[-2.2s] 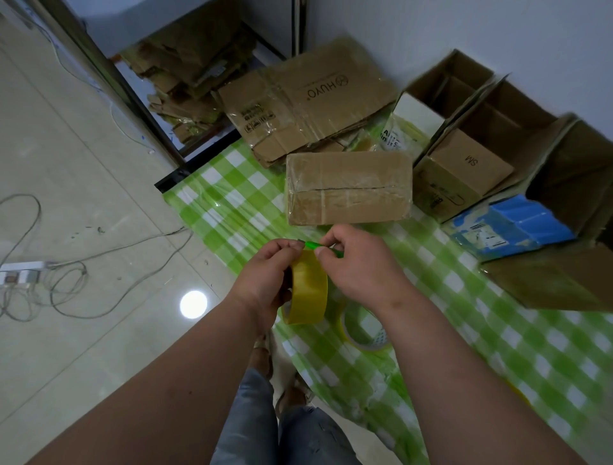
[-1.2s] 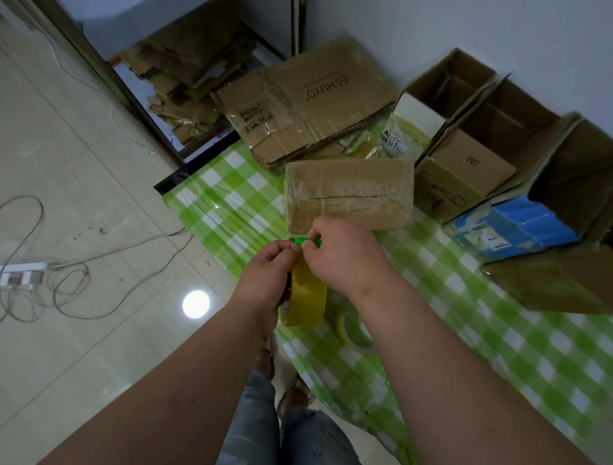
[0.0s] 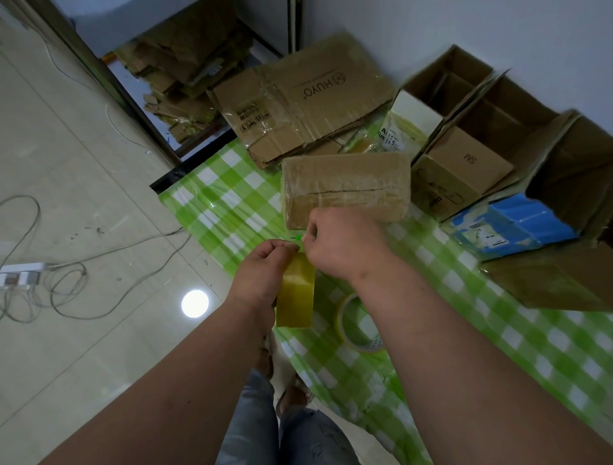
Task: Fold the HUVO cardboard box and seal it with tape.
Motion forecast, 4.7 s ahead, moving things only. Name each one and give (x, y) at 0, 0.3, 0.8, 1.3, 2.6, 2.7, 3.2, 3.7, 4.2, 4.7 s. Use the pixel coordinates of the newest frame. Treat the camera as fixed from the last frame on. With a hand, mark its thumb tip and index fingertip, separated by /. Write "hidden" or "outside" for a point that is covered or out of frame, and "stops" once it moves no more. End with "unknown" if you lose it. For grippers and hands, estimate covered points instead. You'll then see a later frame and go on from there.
small brown cardboard box: (346, 189) (346, 189) (346, 189) (346, 189) (337, 168) (333, 167) (351, 178) (296, 205) (311, 214) (295, 211)
wide yellow tape roll: (295, 290) (288, 293) (292, 286) (265, 269) (268, 210) (265, 211) (254, 230) (240, 239) (257, 243) (218, 230)
green utility knife: (302, 238) (302, 239) (339, 249) (359, 248) (385, 275) stops
left hand: (297, 245)/(300, 248) (295, 241)/(298, 246) (296, 238)/(294, 248) (263, 215)/(264, 222) (289, 203)/(263, 196) (287, 200)/(262, 196) (260, 188)/(250, 190) (240, 189)/(238, 190) (265, 199)/(260, 193) (207, 175)/(213, 175)
right hand: (304, 232)/(309, 235) (310, 236)/(312, 239) (341, 248)/(342, 248) (367, 246)/(369, 246) (363, 215)/(385, 123) (359, 211)/(381, 122) (323, 197)/(407, 157) (276, 255)/(333, 190) (292, 246)/(350, 204) (297, 240)/(321, 198)

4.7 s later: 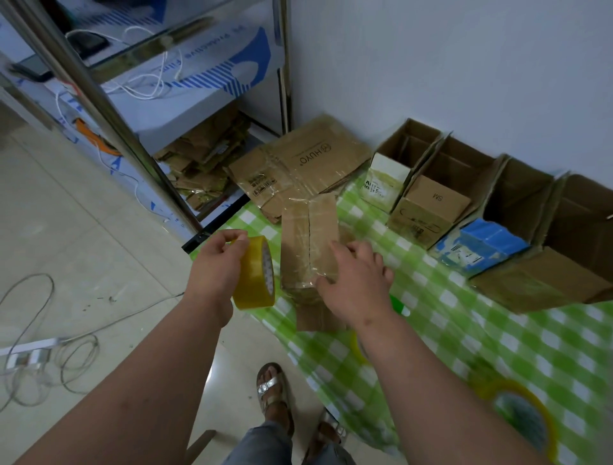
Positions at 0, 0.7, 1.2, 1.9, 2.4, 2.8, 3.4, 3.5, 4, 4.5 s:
wide yellow tape roll: (253, 272) (260, 276) (293, 274) (341, 288) (371, 280) (374, 282) (374, 283) (374, 285) (394, 281) (396, 279)
left hand: (243, 230)/(247, 230) (231, 243)/(240, 241) (261, 249)/(260, 248) (264, 275)/(263, 271) (266, 288)/(277, 295) (281, 295)/(283, 310) (284, 300)/(264, 287) (282, 300)/(259, 284) (273, 295)/(256, 283) (296, 291)/(307, 280)
right hand: (314, 274)/(329, 239) (271, 312)/(274, 262) (295, 304)/(311, 292) (328, 273)/(354, 277) (351, 256)/(371, 261) (354, 264)/(374, 265) (357, 266)/(376, 266) (356, 269)/(376, 268) (368, 268)/(391, 266) (381, 260)/(394, 263)

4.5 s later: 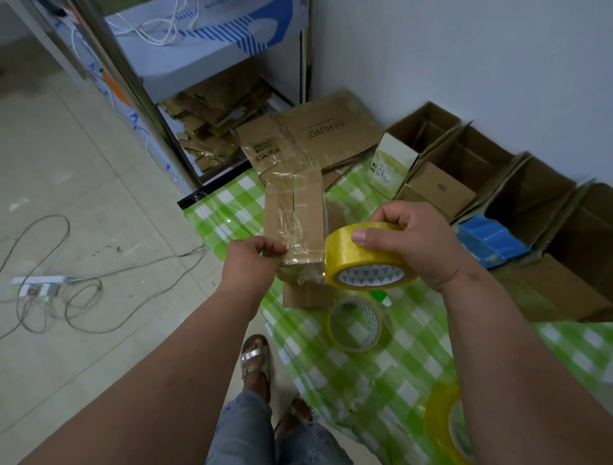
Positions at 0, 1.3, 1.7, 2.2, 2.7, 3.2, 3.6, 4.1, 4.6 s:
small brown cardboard box: (296, 223) (296, 223) (296, 223) (296, 223) (296, 223) (296, 223) (296, 223) (312, 218) (314, 217)
wide yellow tape roll: (369, 257) (368, 247) (379, 252) (388, 256) (381, 256) (378, 256) (375, 265) (361, 264) (356, 263)
left hand: (274, 259)/(285, 249) (267, 238)/(274, 249) (268, 236)/(272, 251) (269, 246)/(271, 259) (259, 246)/(264, 261) (262, 247)/(265, 260) (271, 236)/(274, 258) (275, 238)/(272, 259) (291, 249)/(286, 253)
right hand: (354, 234)/(372, 242) (361, 211)/(370, 230) (362, 219)/(381, 236) (360, 230)/(384, 243) (350, 225)/(373, 238) (346, 225)/(367, 239) (338, 237)/(363, 237) (352, 245)/(360, 242) (342, 252)/(348, 254)

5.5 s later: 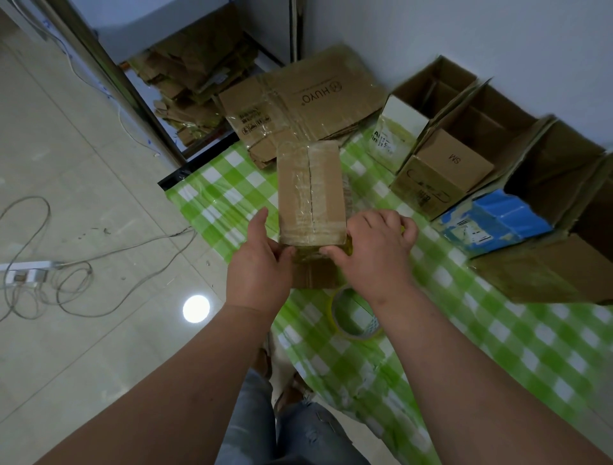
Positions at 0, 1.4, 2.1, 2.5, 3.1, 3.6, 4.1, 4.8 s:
small brown cardboard box: (311, 201) (313, 198) (312, 194) (322, 179) (338, 164) stops
wide yellow tape roll: (349, 245) (354, 245) (359, 245) (344, 246) (319, 239) (300, 244) (303, 247) (311, 268)
left hand: (290, 247)/(265, 206) (314, 243)/(291, 227) (304, 232)/(287, 205) (294, 214)/(277, 179) (290, 187)/(277, 138) (303, 203)/(291, 150) (303, 192)/(290, 149) (296, 186)/(288, 208)
right hand: (321, 247)/(348, 232) (337, 246)/(347, 236) (349, 256)/(360, 229) (329, 256)/(349, 242) (301, 250)/(320, 224) (299, 249)/(314, 229) (309, 243)/(314, 234) (318, 243)/(316, 257)

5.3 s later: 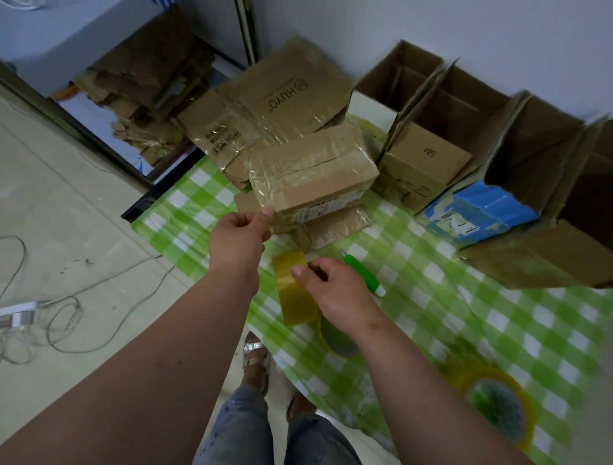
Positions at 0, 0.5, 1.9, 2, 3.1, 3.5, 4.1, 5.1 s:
wide yellow tape roll: (295, 288) (295, 288) (294, 287) (294, 287) (294, 288) (294, 285) (294, 286) (255, 280)
green utility knife: (363, 274) (363, 274) (358, 235) (343, 230) (292, 234) (337, 235) hidden hidden
left hand: (269, 205)/(262, 221) (265, 206)/(252, 201) (280, 240)/(282, 246) (280, 240)/(282, 245) (286, 246)/(285, 248) (284, 245)/(283, 239) (290, 243)/(288, 249) (258, 242)/(260, 239)
right hand: (296, 262)/(300, 271) (295, 262)/(299, 271) (362, 244)/(362, 232) (339, 240)/(341, 225) (284, 232)/(295, 225) (335, 235)/(342, 229) (306, 203)/(307, 170) (287, 211)/(284, 182)

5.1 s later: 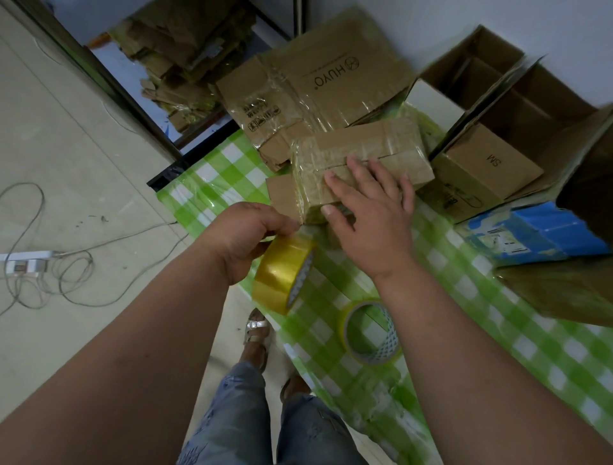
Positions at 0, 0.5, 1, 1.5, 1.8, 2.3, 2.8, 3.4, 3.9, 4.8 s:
small brown cardboard box: (361, 168) (361, 167) (362, 166) (362, 164) (362, 163) (367, 168) (397, 152) (396, 220) (381, 182) (423, 187)
wide yellow tape roll: (284, 273) (289, 265) (302, 275) (295, 275) (284, 269) (271, 265) (257, 282) (266, 312) (270, 257) (282, 288)
left hand: (293, 234)/(294, 230) (292, 231)/(289, 233) (309, 246)/(306, 259) (307, 246)/(297, 251) (295, 242)/(285, 244) (275, 227)/(269, 227) (273, 234)/(286, 227) (298, 247)/(301, 260) (301, 219)/(317, 206) (319, 248)/(308, 244)
right hand: (327, 204)/(328, 173) (327, 210)/(329, 178) (310, 209)/(327, 178) (304, 206)/(327, 190) (305, 206)/(325, 182) (340, 190)/(356, 154) (488, 162)/(467, 155) (493, 219)/(473, 227) (424, 203)/(410, 200) (418, 249)/(436, 229)

